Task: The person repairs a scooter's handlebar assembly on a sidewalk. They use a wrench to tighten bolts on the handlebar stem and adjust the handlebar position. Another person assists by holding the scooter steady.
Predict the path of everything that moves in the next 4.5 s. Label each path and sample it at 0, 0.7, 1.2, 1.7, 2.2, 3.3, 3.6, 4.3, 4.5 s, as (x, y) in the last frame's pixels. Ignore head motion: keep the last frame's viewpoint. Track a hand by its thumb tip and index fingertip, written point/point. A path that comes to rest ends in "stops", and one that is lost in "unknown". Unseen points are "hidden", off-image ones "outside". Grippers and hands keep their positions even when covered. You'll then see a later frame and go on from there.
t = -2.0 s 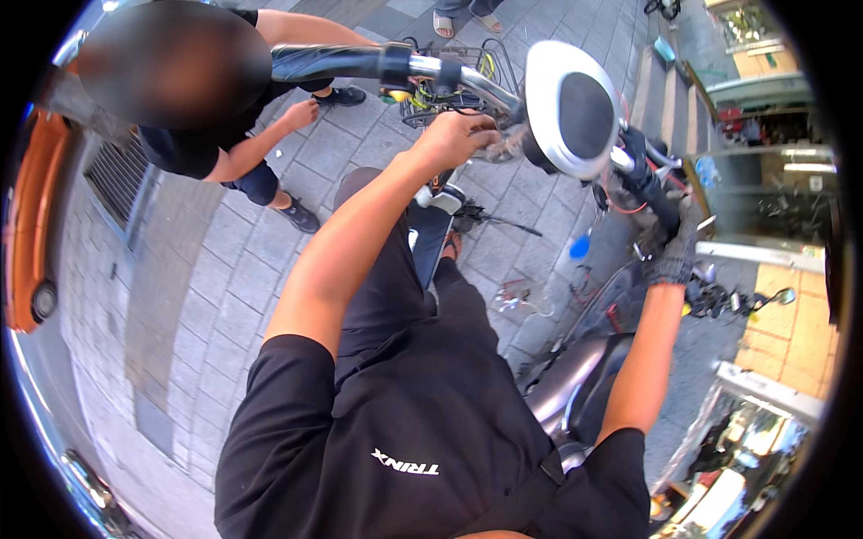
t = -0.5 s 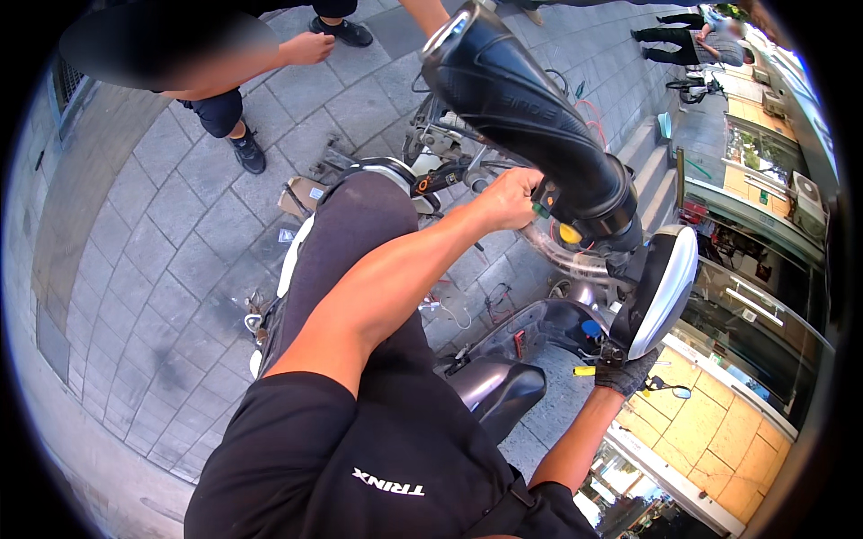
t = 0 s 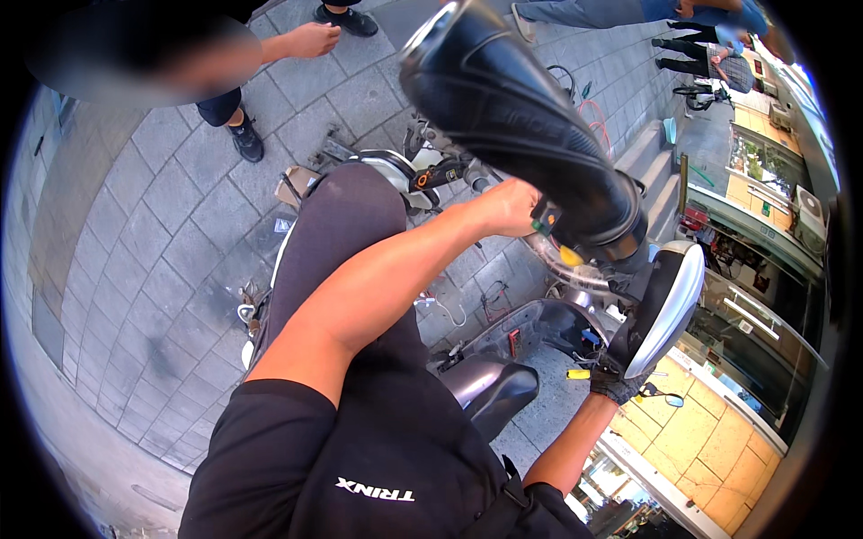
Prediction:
scooter handlebar assembly with silver display: (641, 290) (642, 281) (636, 275) (608, 265) (645, 289) (629, 301) (635, 278) (636, 283) (634, 268)
hex wrench: hidden hidden hidden hidden hidden hidden (691, 316) (639, 382) (619, 403)
left hand: (557, 220)/(556, 209) (539, 189)/(545, 184) (547, 177)/(553, 173) (517, 176)/(533, 171) (444, 23)/(532, 48) (695, 35)/(683, 52) (379, 256)/(380, 238) outside outside
right hand: (630, 332)/(637, 328) (650, 345)/(637, 338) (649, 349)/(633, 351) (645, 346)/(630, 348) (658, 348)/(646, 325) (574, 391)/(559, 385) (679, 294)/(667, 285) (611, 383)/(594, 381) (622, 377)/(607, 373)

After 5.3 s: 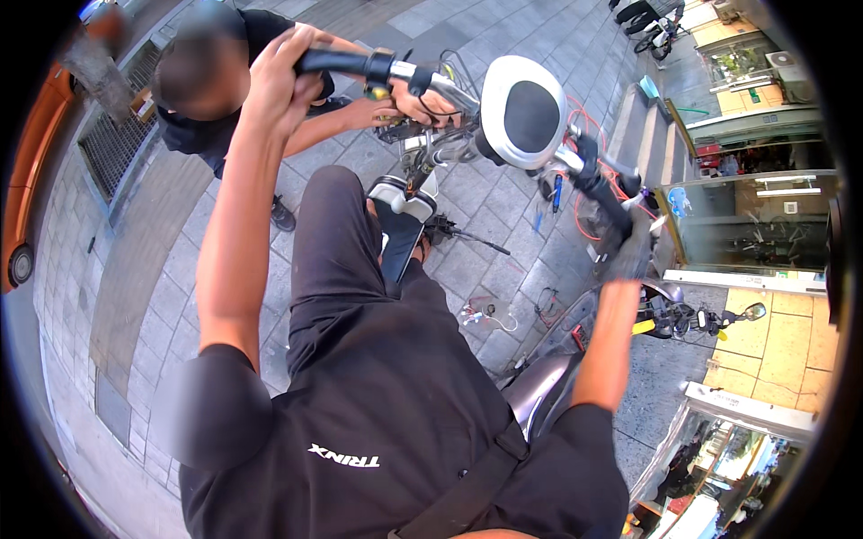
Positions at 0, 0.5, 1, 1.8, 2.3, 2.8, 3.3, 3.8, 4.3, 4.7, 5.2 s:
scooter handlebar assembly with silver display: (518, 116) (488, 92) (502, 77) (433, 27) (374, 43) (311, 114) (331, 109) (313, 114) (355, 82) stops
hex wrench: (657, 224) hidden hidden hidden hidden hidden (544, 250) (504, 311) (478, 366) (464, 387) (498, 344)
left hand: (309, 30)/(326, 40) (286, 33)/(291, 47) (302, 14)/(302, 18) (317, 115)/(326, 108) (305, 153)/(299, 158) (281, 234)/(279, 241) (257, 211)/(260, 225) (306, 203)/(304, 214) (434, 167)/(449, 147) (426, 161)/(435, 146) (452, 189)/(457, 167)
right hand: (637, 204)/(626, 211) (678, 178)/(667, 189) (664, 152)/(652, 166) outside outside (514, 43)/(518, 67) (543, 257)/(534, 251) (503, 313)/(497, 310) (477, 367)/(472, 367) (463, 384)/(459, 383) (489, 339)/(486, 342)

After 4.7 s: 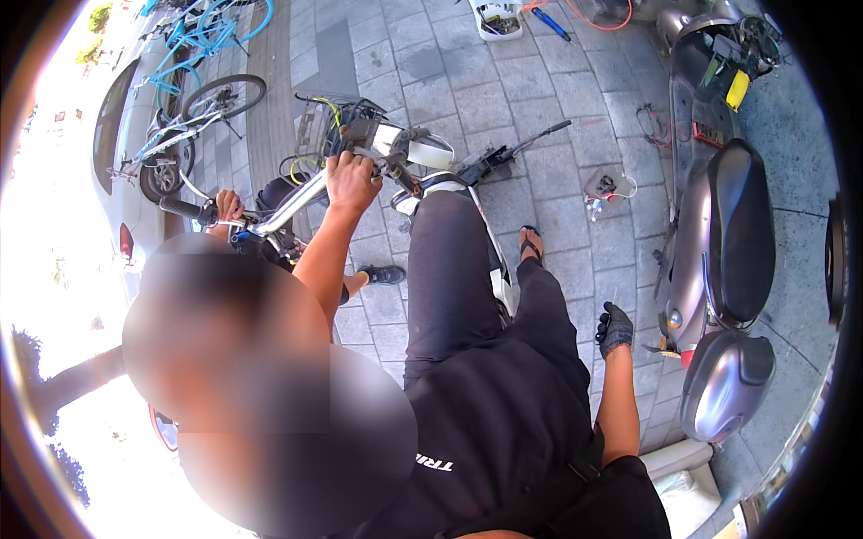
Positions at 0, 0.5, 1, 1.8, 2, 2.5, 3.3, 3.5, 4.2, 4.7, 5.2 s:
hex wrench: (614, 305) (597, 256) (350, 267) (406, 233) (411, 232) (577, 243) (608, 256) (591, 239) (606, 263) (619, 233) (635, 239)
small silver stem wedge: hidden (349, 226) (352, 256) (406, 234) (383, 247) (434, 259) (469, 258) (469, 258) hidden hidden hidden
left hand: (378, 180)/(370, 163) (342, 252)/(345, 214) (338, 288)/(351, 257) (375, 276)/(376, 256) (358, 271)/(363, 259) (426, 262)/(429, 267) (451, 271)/(453, 281) (439, 284)/(441, 292) (402, 281)/(400, 281) (414, 279)/(408, 279) (432, 239)/(424, 241)
right hand: (610, 304)/(607, 303) (583, 260)/(584, 263) (361, 288)/(350, 269) (400, 261)/(398, 253) (409, 255)/(410, 251) (567, 253)/(565, 256) (601, 264)/(600, 266) (584, 252)/(583, 256) (601, 269)/(595, 270) (615, 240)/(611, 244) (630, 243)/(623, 251)

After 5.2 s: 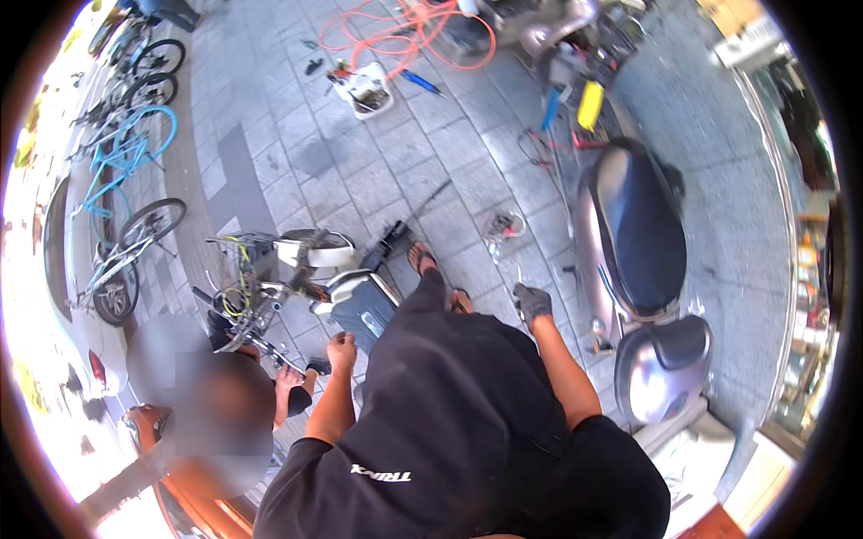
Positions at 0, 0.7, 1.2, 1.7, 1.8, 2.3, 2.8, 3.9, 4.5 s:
hex wrench: (520, 282) (492, 200) (417, 98) (427, 70) (430, 62) (444, 20) (361, 31) hidden outside
long metal stem bolt: hidden (338, 311) hidden hidden hidden (319, 57) hidden hidden hidden
left hand: (349, 333)/(345, 335) (350, 304)/(355, 310) (325, 233)/(329, 238) (311, 218)/(310, 231) (311, 194)/(311, 205) (320, 55)/(321, 62) (248, 156)/(254, 163) (238, 50)/(240, 55) (252, 25)/(253, 31)
right hand: (517, 287)/(513, 295) (490, 207)/(491, 216) (418, 107)/(424, 116) (425, 72)/(429, 80) (442, 73)/(447, 77) (436, 25)/(442, 34) (359, 32)/(364, 43) (350, 96)/(353, 101) outside

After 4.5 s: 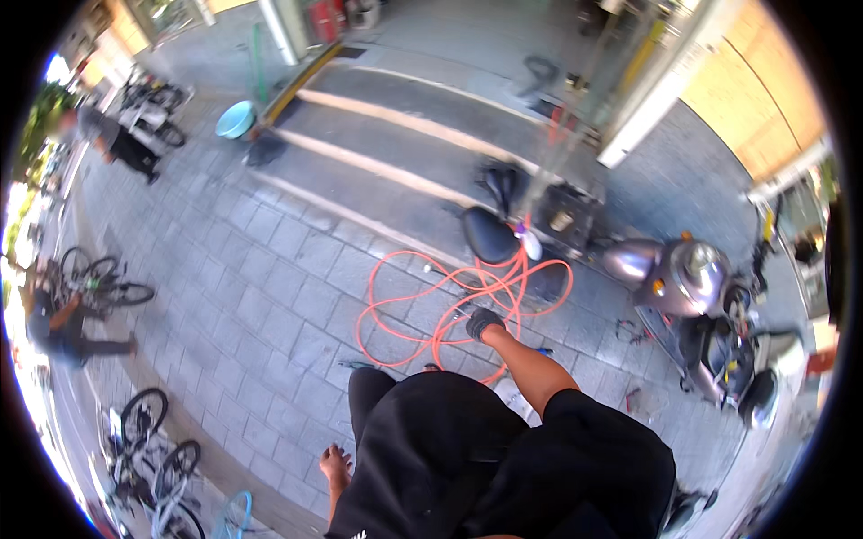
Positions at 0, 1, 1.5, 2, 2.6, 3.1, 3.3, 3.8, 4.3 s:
hex wrench: (461, 314) (448, 147) (441, 86) hidden hidden (483, 41) (463, 37) (409, 28) (348, 26)
left hand: (333, 441)/(337, 442) (310, 183)/(307, 192) (300, 170)/(299, 182) (301, 91)/(299, 102) (341, 25)/(334, 34) outside (375, 0)/(372, 1) (375, 14)/(374, 15) outside/(382, 4)
right hand: (472, 326)/(473, 328) (507, 271)/(509, 277) (443, 86)/(445, 94) (473, 117)/(476, 121) (463, 76)/(465, 78) (479, 38)/(477, 41) (468, 19)/(467, 20) outside (334, 21)/(333, 18)

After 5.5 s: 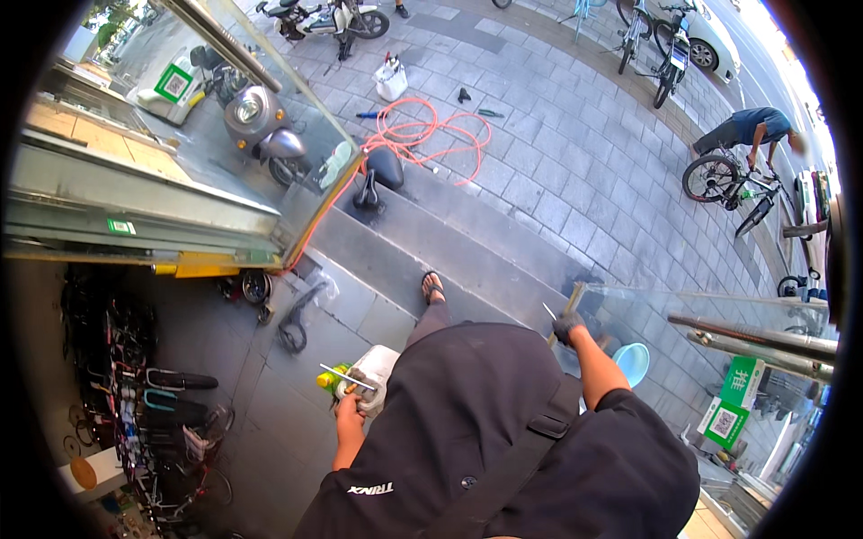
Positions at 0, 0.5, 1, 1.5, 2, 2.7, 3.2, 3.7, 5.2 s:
hex wrench: (550, 313) (550, 295) (546, 262) (549, 217) (526, 132) (504, 89) (485, 49) hidden (449, 27)
long metal stem bolt: (348, 377) (342, 264) (363, 219) (387, 182) (388, 141) (343, 111) (330, 124) (332, 138) (306, 115)
white cut-open jug with green bottle: (369, 377) (358, 279) (375, 228) (395, 186) (396, 143) (366, 108) (340, 112) (337, 124) (319, 89)
left hand: (358, 395)/(353, 392) (343, 290)/(337, 288) (362, 240)/(355, 240) (385, 198)/(381, 199) (387, 154)/(383, 156) (350, 116)/(348, 119) (340, 123)/(339, 127) (339, 137)/(341, 140) (319, 107)/(323, 109)
right hand: (559, 330)/(561, 333) (553, 307)/(549, 312) (546, 271)/(543, 276) (548, 221)/(545, 227) (526, 136)/(528, 143) (506, 92)/(506, 96) (484, 51)/(489, 54) (468, 22)/(473, 24) (450, 27)/(455, 29)

